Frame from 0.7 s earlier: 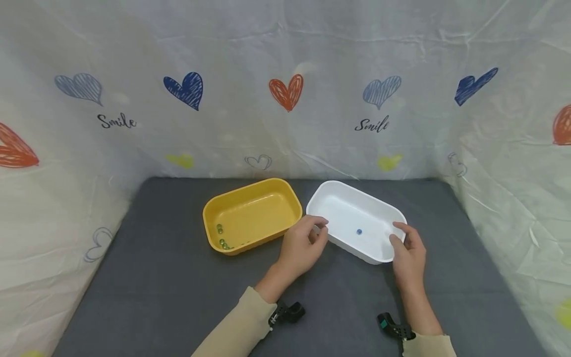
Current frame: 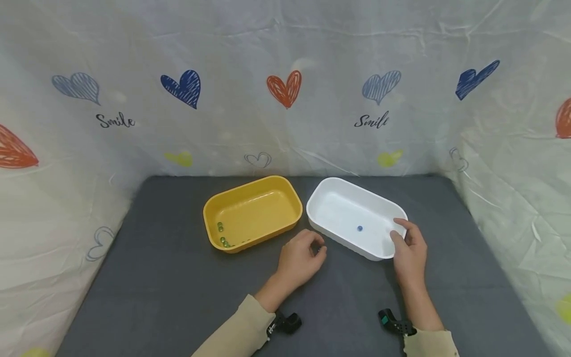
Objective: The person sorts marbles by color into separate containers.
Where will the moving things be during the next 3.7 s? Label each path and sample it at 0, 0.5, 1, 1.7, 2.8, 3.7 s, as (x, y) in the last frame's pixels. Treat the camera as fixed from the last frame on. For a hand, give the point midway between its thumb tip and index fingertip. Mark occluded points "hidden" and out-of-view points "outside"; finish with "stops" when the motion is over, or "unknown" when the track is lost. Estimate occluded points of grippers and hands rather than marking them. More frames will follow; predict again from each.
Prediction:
left hand: (323, 247) (322, 249) (322, 250) (329, 250) (337, 228) (338, 229)

